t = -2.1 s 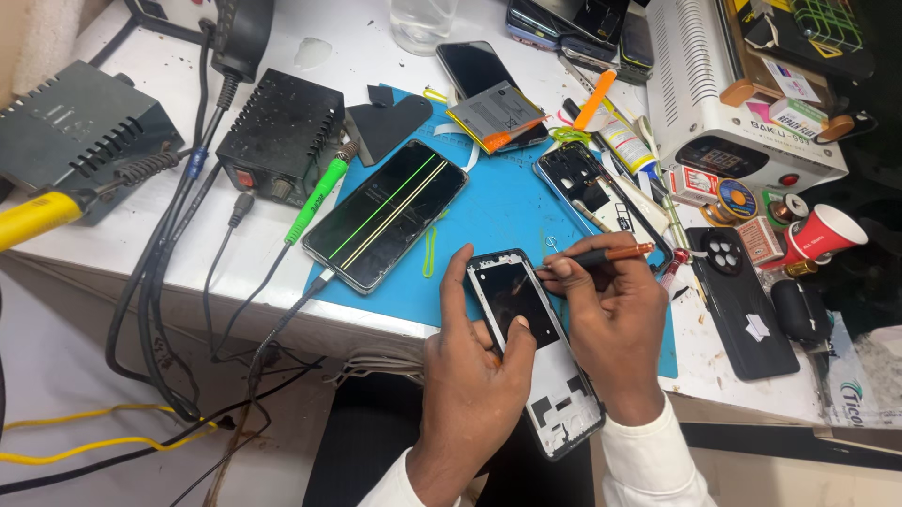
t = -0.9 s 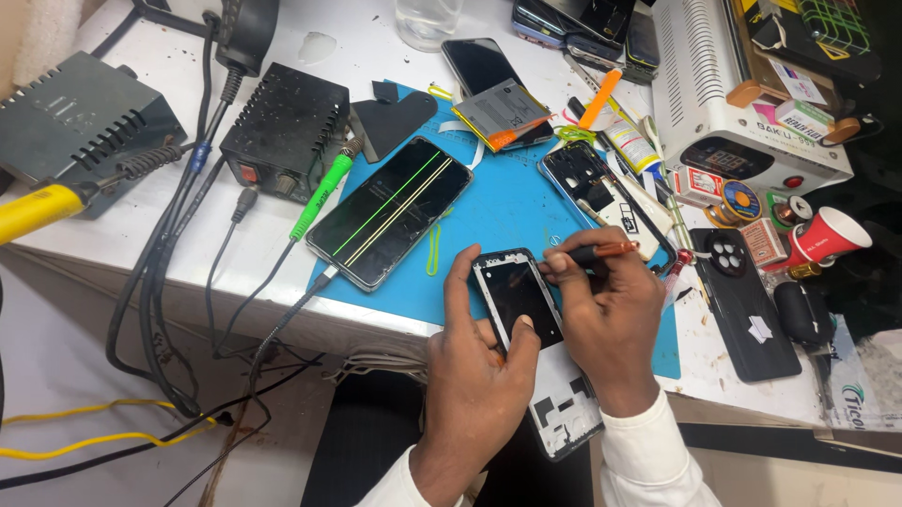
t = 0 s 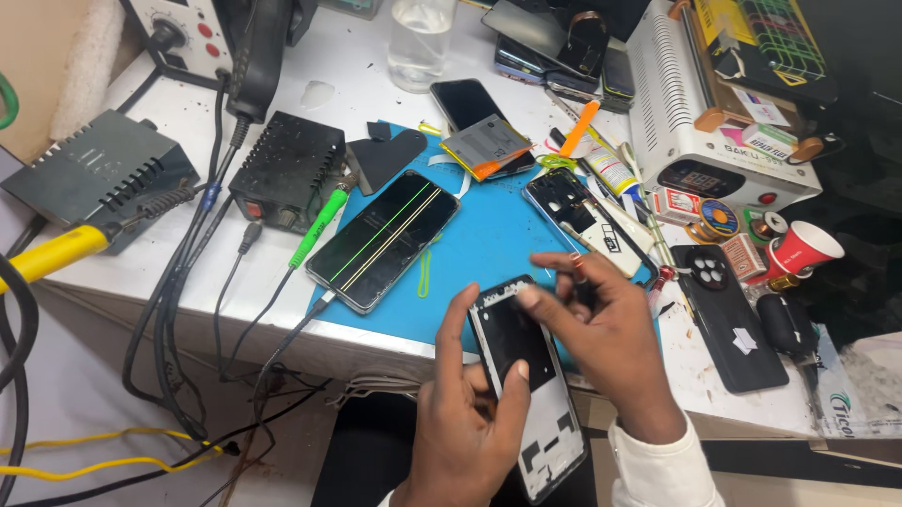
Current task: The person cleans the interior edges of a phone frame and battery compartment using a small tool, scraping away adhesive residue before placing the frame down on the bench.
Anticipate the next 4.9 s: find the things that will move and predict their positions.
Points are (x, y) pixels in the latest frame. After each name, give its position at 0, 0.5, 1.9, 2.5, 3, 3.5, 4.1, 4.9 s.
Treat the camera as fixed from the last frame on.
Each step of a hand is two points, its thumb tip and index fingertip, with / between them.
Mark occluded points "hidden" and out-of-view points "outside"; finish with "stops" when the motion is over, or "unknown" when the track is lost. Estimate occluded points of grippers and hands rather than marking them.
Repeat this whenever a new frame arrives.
silver and black phone frame: (527, 389) (537, 407) (512, 335) (516, 302) (514, 307) (513, 304) (508, 304) (519, 313)
copper-handled scraping tool: (578, 275) (679, 319) (639, 288) (679, 210) (664, 335) (607, 427) (611, 421) (705, 267)
pale green toothbrush: (648, 217) (648, 217) (648, 217) (648, 210) (609, 250) (560, 344) (551, 332) (635, 227)
left hand: (518, 372)/(460, 290) (522, 399)/(446, 302) (499, 300)/(434, 219) (506, 272)/(445, 198) (505, 279)/(450, 196) (504, 271)/(451, 197) (499, 273)/(443, 197) (510, 283)/(461, 210)
right hand: (527, 297)/(534, 267) (643, 277)/(635, 332) (623, 285)/(605, 304) (665, 223)/(687, 226) (635, 330)/(643, 280) (600, 412)/(595, 355) (590, 393)/(589, 354) (681, 266)/(707, 259)

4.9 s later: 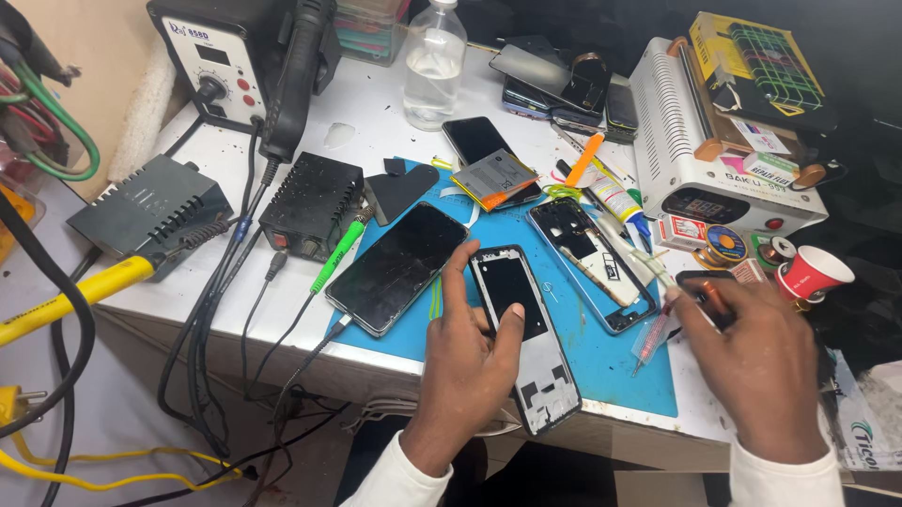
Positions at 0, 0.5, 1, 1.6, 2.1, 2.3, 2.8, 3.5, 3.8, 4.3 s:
silver and black phone frame: (524, 339) (537, 397) (534, 398) (535, 399) (532, 398) stops
copper-handled scraping tool: (709, 294) (620, 344) (605, 363) (581, 357) (564, 350) (567, 352) (574, 327) (573, 341) (572, 339) (583, 344)
pale green toothbrush: (640, 256) (652, 277) stops
left hand: (516, 312)/(470, 243) (520, 362)/(459, 298) (516, 365)/(462, 303) (515, 368)/(466, 302) (513, 366)/(464, 302) (513, 364)/(464, 300) (505, 361)/(452, 307) (510, 357)/(461, 293) (510, 361)/(463, 291) (512, 368)/(468, 300)
right hand: (684, 293)/(711, 286) (622, 342)/(626, 332) (578, 346)/(586, 341) (553, 338)/(559, 336) (540, 329)/(550, 327) (540, 332)/(552, 333) (551, 323)/(549, 318) (550, 330)/(558, 334) (549, 329)/(557, 333) (558, 331)/(566, 334)

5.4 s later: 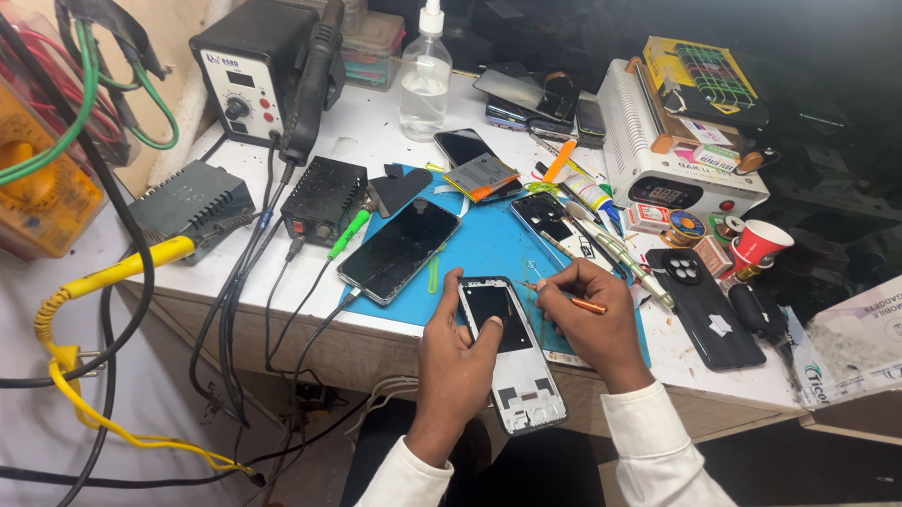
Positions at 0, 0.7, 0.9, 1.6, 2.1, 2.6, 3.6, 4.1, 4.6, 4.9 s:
silver and black phone frame: (512, 355) (510, 352) (511, 354) (517, 355) (520, 351) (506, 348) (511, 351) (546, 296) stops
copper-handled scraping tool: (567, 299) (562, 298) (562, 298) (562, 303) (562, 296) (555, 291) (550, 288) (603, 286) stops
left hand: (496, 320)/(459, 271) (496, 320)/(460, 269) (496, 319)/(460, 271) (504, 323)/(470, 270) (508, 325)/(472, 271) (494, 317)/(461, 270) (495, 320)/(452, 275) (505, 257)/(471, 220) (437, 262)/(406, 214) (433, 253)/(404, 221)
right hand: (541, 287)/(545, 291) (537, 288)/(543, 293) (538, 289)/(543, 294) (541, 293)/(547, 295) (542, 289)/(545, 292) (529, 288)/(532, 288) (527, 286)/(527, 282) (568, 261)/(563, 292) stops

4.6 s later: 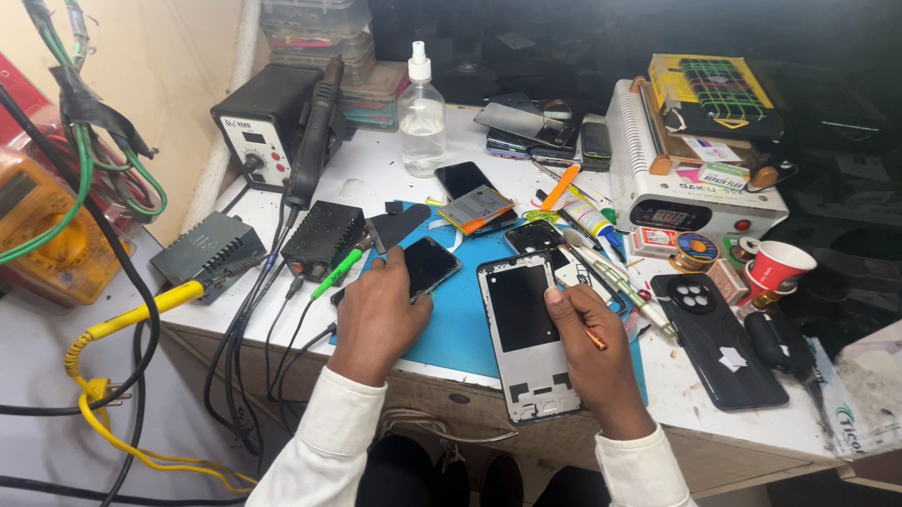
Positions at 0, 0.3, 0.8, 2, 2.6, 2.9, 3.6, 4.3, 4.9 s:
silver and black phone frame: (533, 337) (530, 336) (531, 337) (518, 358) (525, 358) (522, 356) (520, 358) (483, 387) (487, 391)
left hand: (422, 298)/(392, 252) (420, 289)/(392, 258) (428, 282)/(388, 245) (503, 344)/(488, 290) (434, 293)/(402, 253) (430, 288)/(395, 248) (536, 356)/(456, 285) (489, 369)/(469, 297) (487, 374)/(469, 305)
right hand: (553, 292)/(553, 323) (550, 292)/(552, 323) (549, 295)/(551, 324) (547, 301)/(546, 331) (553, 300)/(555, 336) (549, 298)/(554, 334) (548, 300)/(553, 335) (532, 309)/(533, 319) (548, 296)/(544, 316)

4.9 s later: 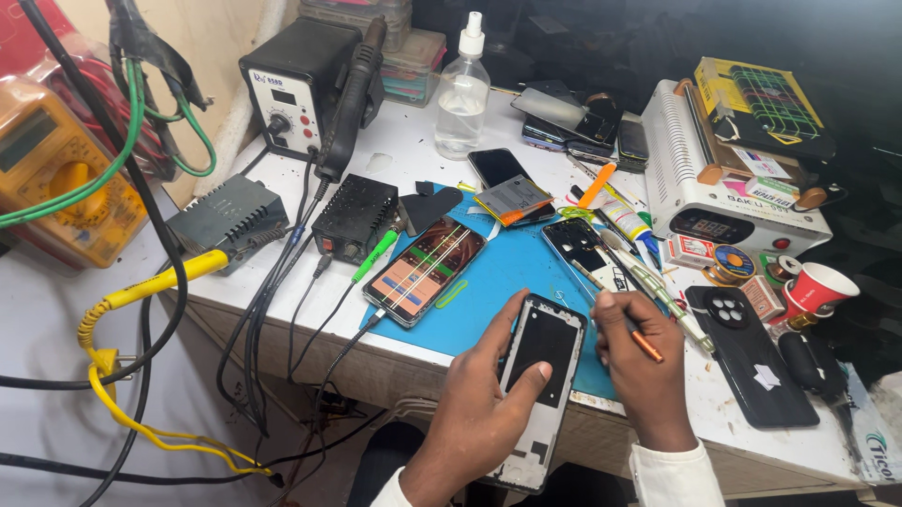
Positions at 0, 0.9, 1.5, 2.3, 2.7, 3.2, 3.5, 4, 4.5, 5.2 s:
silver and black phone frame: (536, 392) (511, 369) (513, 368) (514, 369) (516, 371) (523, 372) (524, 371) (512, 364) (509, 363) (549, 358)
copper-handled scraping tool: (629, 325) (599, 341) (598, 340) (593, 342) (582, 347) (580, 348) (575, 348) (574, 348) (579, 332) (659, 333)
left hand: (539, 375)/(518, 300) (521, 339)/(492, 274) (520, 340)/(487, 276) (520, 342)/(486, 280) (522, 344)/(486, 281) (522, 343)/(484, 286) (524, 343)/(487, 287) (517, 340)/(479, 281) (515, 335)/(480, 280) (514, 312)/(536, 266)
right hand: (598, 298)/(588, 318) (574, 329)/(581, 331) (574, 327)/(584, 333) (569, 327)/(580, 335) (562, 328)/(576, 336) (561, 329)/(576, 338) (557, 326)/(573, 337) (549, 333)/(562, 331) (554, 325)/(556, 315) (615, 303)/(594, 316)

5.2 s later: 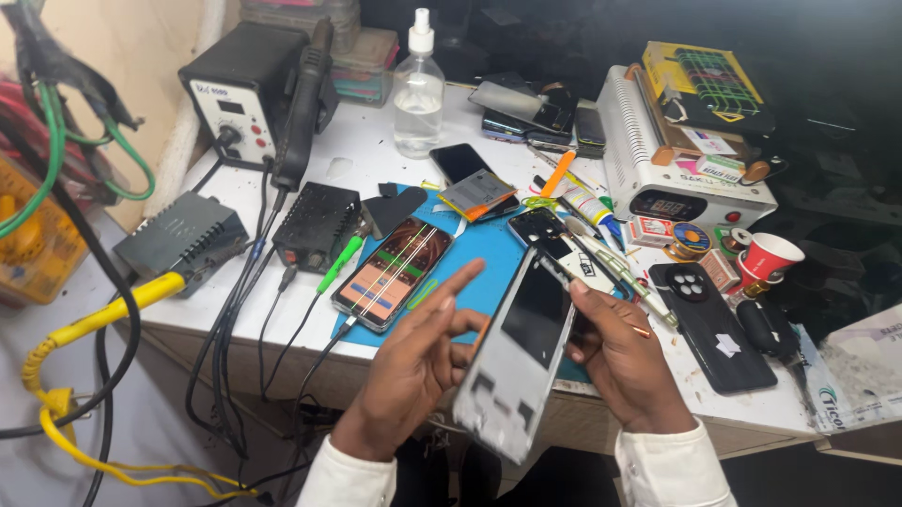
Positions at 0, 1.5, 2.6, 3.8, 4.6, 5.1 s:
silver and black phone frame: (519, 352) (452, 326) (450, 322) (444, 317) (440, 333) (437, 335)
copper-handled scraping tool: (620, 317) (565, 365) (554, 372) (543, 364) stops
left hand: (475, 314)/(496, 264) (488, 336)/(457, 280) (483, 333)/(453, 278) (476, 330)/(449, 275) (475, 338)/(441, 283) (473, 342)/(436, 290)
right hand: (577, 292)/(558, 307) (539, 350)/(551, 359) (530, 357)/(541, 351) (522, 354)/(530, 349) (530, 347)/(534, 336) (528, 346)/(534, 339)

